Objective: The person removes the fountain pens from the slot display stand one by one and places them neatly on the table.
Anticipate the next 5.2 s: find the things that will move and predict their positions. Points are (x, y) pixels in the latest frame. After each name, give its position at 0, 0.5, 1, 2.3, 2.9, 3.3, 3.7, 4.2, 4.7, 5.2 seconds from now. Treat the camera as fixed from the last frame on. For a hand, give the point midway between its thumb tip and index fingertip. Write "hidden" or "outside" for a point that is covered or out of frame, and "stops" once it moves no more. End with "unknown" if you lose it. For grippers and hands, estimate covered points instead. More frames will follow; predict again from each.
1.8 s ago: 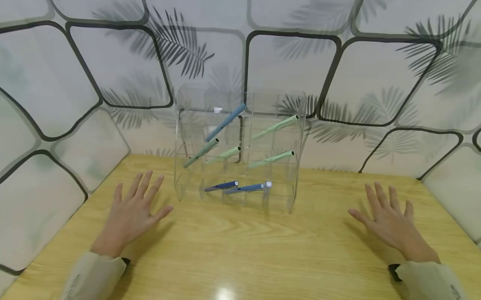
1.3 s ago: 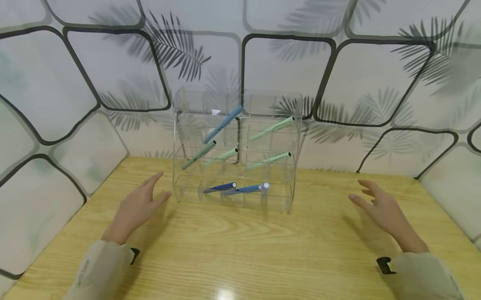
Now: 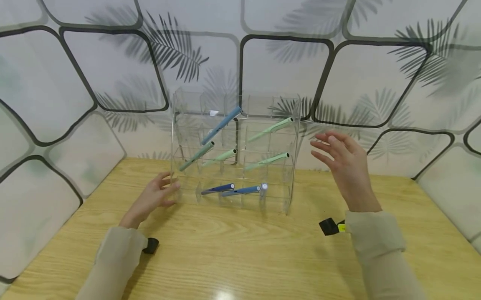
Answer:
light green fountain pen: (271, 130) (271, 130) (271, 130) (270, 130) (278, 123) (290, 122) (312, 120) (329, 132) (339, 150) (342, 167)
right hand: (325, 136) (317, 125) (305, 120) (281, 122) (292, 113) (311, 111) (337, 111) (355, 125) (362, 138) (353, 148)

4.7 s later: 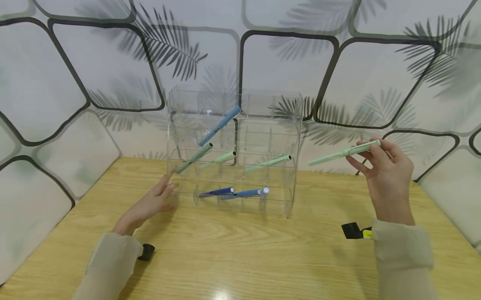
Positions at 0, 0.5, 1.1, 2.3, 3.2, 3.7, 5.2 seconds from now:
light green fountain pen: (344, 153) (347, 171) (334, 196) (332, 209) (325, 207) (325, 207) hidden
right hand: (367, 140) (358, 150) (334, 169) (326, 189) (326, 150) (318, 131) (261, 119)

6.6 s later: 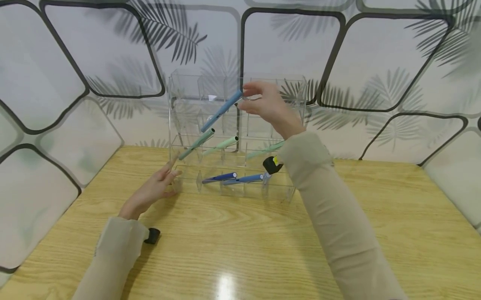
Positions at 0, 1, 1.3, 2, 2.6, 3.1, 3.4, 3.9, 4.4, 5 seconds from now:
blue fountain pen: (222, 111) (222, 113) (224, 107) (243, 96) (263, 96) (281, 102) (286, 108) (294, 120) (301, 129) (312, 136)
right hand: (240, 95) (228, 105) (233, 99) (257, 90) (279, 92) (297, 99) (304, 105) (311, 117) (321, 127) (332, 129)

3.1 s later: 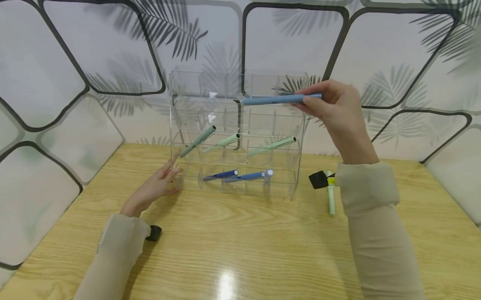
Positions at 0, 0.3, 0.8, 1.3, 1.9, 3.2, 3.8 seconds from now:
blue fountain pen: (283, 99) (288, 105) (296, 117) (303, 127) (314, 134) (355, 160) (350, 176)
right hand: (300, 96) (306, 102) (313, 115) (323, 124) (335, 127) (356, 140) (350, 156)

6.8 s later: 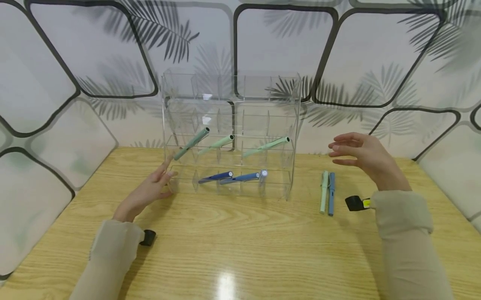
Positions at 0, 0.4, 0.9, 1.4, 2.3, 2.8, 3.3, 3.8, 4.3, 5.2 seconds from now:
light green fountain pen: (267, 146) (267, 146) (267, 146) (267, 146) (267, 146) (266, 146) (268, 143) (275, 140) (285, 139) (304, 143)
right hand: (332, 144) (324, 137) (312, 134) (298, 133) (274, 144) (270, 145) (274, 139) (283, 138) (293, 137) (313, 141)

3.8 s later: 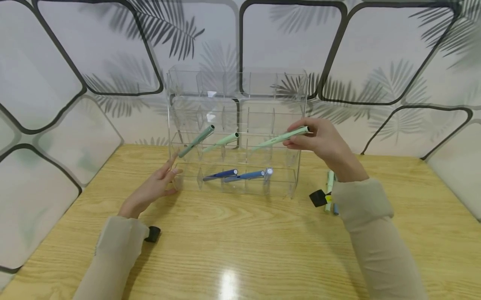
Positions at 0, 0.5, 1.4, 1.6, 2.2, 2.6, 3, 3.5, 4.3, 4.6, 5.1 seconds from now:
light green fountain pen: (280, 138) (291, 138) (311, 141) (318, 140) (332, 143) (343, 150) (348, 155) (353, 164) (356, 175) (355, 180) (351, 189)
right hand: (289, 136) (299, 135) (319, 140) (325, 140) (342, 143) (352, 149) (359, 149) (361, 151) (359, 158) (355, 161) (351, 169)

